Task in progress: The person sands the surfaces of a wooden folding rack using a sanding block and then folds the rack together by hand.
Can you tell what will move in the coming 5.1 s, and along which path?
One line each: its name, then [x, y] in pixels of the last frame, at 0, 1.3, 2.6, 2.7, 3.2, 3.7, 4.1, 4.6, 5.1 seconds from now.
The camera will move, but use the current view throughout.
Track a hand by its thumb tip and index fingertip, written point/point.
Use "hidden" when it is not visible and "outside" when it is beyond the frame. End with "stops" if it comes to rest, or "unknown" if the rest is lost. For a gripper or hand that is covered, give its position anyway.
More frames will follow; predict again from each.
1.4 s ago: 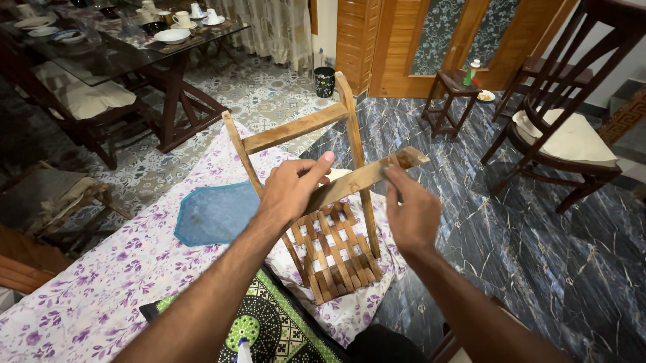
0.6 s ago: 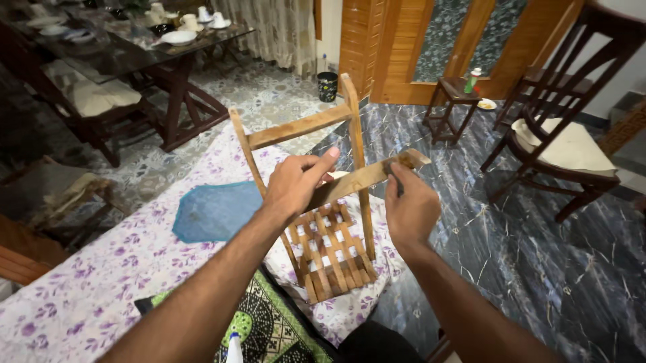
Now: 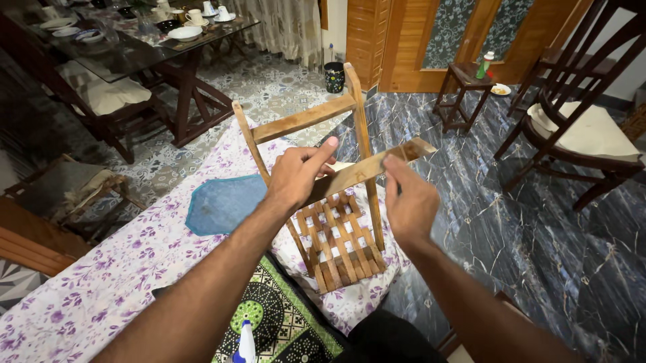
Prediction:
wooden folding rack: [331, 192] [338, 187] [345, 184] [343, 183] [331, 190] [331, 191] [334, 186] stops
dark gray sanding block: [386, 166] [395, 165] [385, 177] [386, 178] [385, 180] [384, 179] [376, 189] [383, 194] [399, 173]
left hand: [334, 143]/[331, 164] [320, 149]/[322, 165] [328, 179]/[326, 178] stops
right hand: [393, 173]/[391, 158] [400, 174]/[395, 162] [381, 178]/[380, 162] [380, 178]/[379, 162] [373, 180]/[376, 168] [371, 178]/[373, 168] [367, 185]/[368, 173] [371, 192]/[372, 181] [390, 170]/[397, 165]

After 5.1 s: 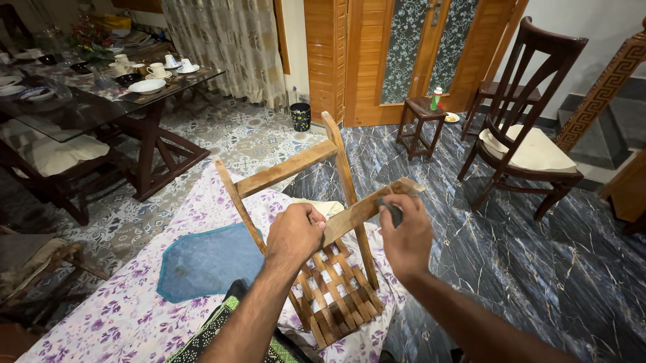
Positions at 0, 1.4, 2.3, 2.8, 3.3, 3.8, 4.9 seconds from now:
wooden folding rack: [330, 232] [328, 228] [327, 229] [328, 230] [328, 231] [327, 234] [307, 241]
dark gray sanding block: [392, 211] [363, 224] [364, 216] [357, 218] [350, 221] [343, 214] [356, 216]
left hand: [322, 224]/[320, 225] [321, 222]/[317, 220] [320, 223]/[317, 222] [323, 222]/[320, 220] [324, 222]/[322, 218] [321, 222]/[322, 221] [278, 199]/[298, 196]
right hand: [383, 209]/[388, 203] [351, 223]/[350, 213] [361, 211]/[360, 200] [353, 215]/[351, 204] [348, 220]/[345, 208] [339, 216]/[339, 204] [350, 215]/[350, 206]

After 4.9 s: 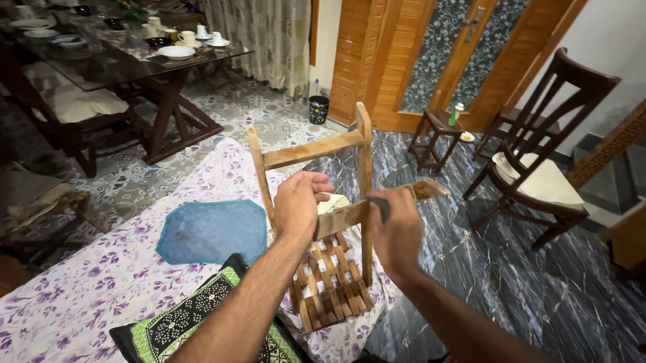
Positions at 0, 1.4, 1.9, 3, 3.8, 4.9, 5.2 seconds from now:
wooden folding rack: [327, 224] [326, 226] [325, 224] [325, 227] [329, 221] [352, 213] [348, 214]
dark gray sanding block: [381, 207] [348, 244] [339, 247] [404, 202] [336, 270] [371, 228] [360, 222]
left hand: [307, 180]/[325, 180] [304, 180]/[321, 177] [300, 180]/[319, 177] [305, 178]/[322, 179] [320, 186]/[325, 187] [344, 224]/[341, 218] [340, 228]/[337, 214]
right hand: [374, 205]/[376, 196] [335, 244]/[333, 234] [329, 249]/[323, 238] [397, 198]/[400, 189] [333, 269]/[332, 261] [352, 193]/[354, 209] [354, 199]/[363, 214]

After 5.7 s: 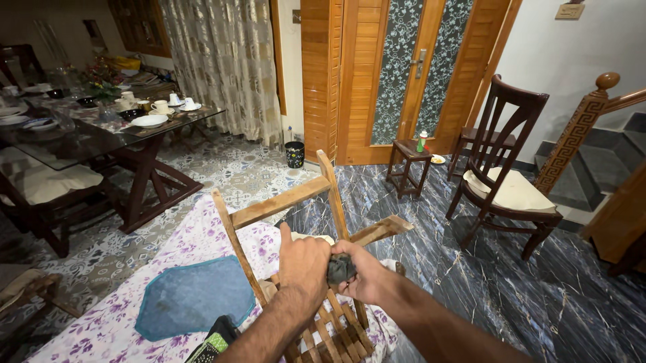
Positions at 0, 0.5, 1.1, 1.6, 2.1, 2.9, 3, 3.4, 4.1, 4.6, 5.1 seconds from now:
dark gray sanding block: [340, 268] [341, 265] [333, 259] [344, 279] [383, 229] [377, 224] [378, 227] [379, 229] [374, 230] stops
left hand: [320, 266]/[321, 258] [313, 268]/[315, 252] [318, 274]/[311, 256] [322, 272]/[312, 249] [322, 268]/[309, 261] [336, 257]/[311, 259] [336, 256]/[311, 259] [334, 252]/[314, 265] [333, 258]/[313, 260] [327, 250]/[315, 261] [332, 255]/[321, 265]
right hand: [334, 249]/[335, 259] [334, 245]/[334, 260] [329, 245]/[337, 258] [340, 246]/[344, 273] [374, 232]/[377, 218] [375, 229]/[377, 214] [374, 232]/[378, 216] [383, 239]/[382, 223] [380, 237]/[376, 221] [383, 241]/[374, 227] [380, 239]/[374, 227]

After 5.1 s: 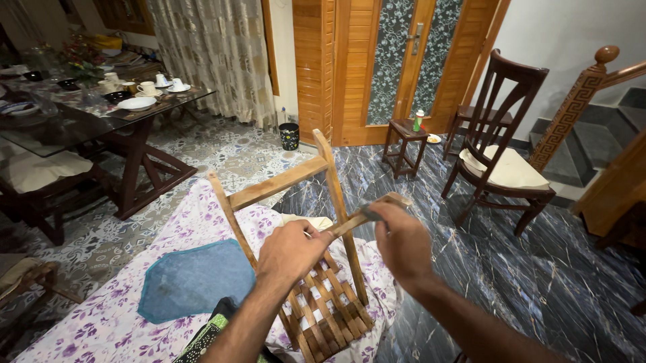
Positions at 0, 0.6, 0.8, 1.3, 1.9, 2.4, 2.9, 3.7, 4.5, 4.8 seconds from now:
dark gray sanding block: [370, 213] [378, 210] [373, 212] [368, 216] [381, 209] [369, 209] [364, 211] [373, 215] [356, 234] [350, 224]
left hand: [329, 237]/[318, 247] [334, 240]/[322, 243] [330, 240]/[318, 245] [330, 239]/[322, 242] [332, 240]/[320, 242] [334, 241]/[321, 244] [333, 241]/[321, 244] [310, 232]/[315, 232] [315, 226]/[318, 232] [314, 226]/[316, 232]
right hand: [377, 220]/[371, 208] [384, 214]/[379, 202] [384, 221]/[377, 206] [376, 221]/[367, 208] [384, 210]/[375, 201] [376, 214]/[367, 203] [369, 215]/[361, 205] [378, 220]/[369, 209] [357, 236]/[348, 220] [347, 226]/[343, 213]

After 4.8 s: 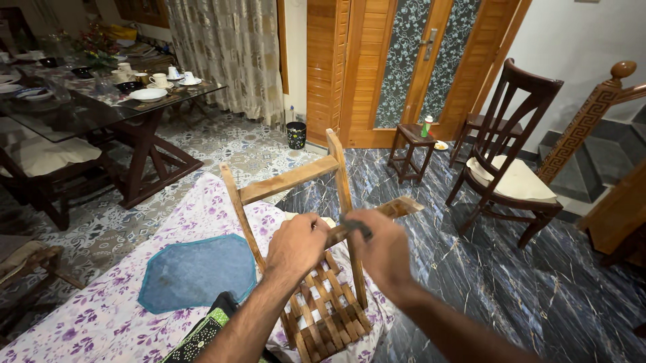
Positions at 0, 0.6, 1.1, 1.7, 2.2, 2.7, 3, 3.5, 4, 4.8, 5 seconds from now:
wooden folding rack: [332, 238] [318, 245] [313, 250] [313, 250] [318, 246] [316, 242] [318, 239] [317, 240] [317, 248] [318, 238] [319, 237]
dark gray sanding block: [357, 228] [352, 239] [348, 254] [361, 234] [352, 242] [330, 260] [330, 260] [327, 262] [322, 277] [327, 258] [328, 250]
left hand: [321, 227]/[322, 233] [299, 218]/[312, 215] [294, 218]/[308, 216] [294, 220]/[310, 219] [301, 222]/[312, 221] [308, 223]/[313, 228] [308, 226]/[314, 229] [311, 221]/[314, 228] [311, 219]/[315, 223] stops
right hand: [354, 229]/[350, 216] [349, 240]/[346, 227] [347, 254]/[344, 240] [351, 234]/[348, 222] [340, 244]/[343, 230] [322, 266]/[324, 247] [323, 266]/[325, 247] [314, 266]/[315, 255] [315, 276]/[313, 272] [316, 262]/[316, 252] [320, 252]/[320, 241]

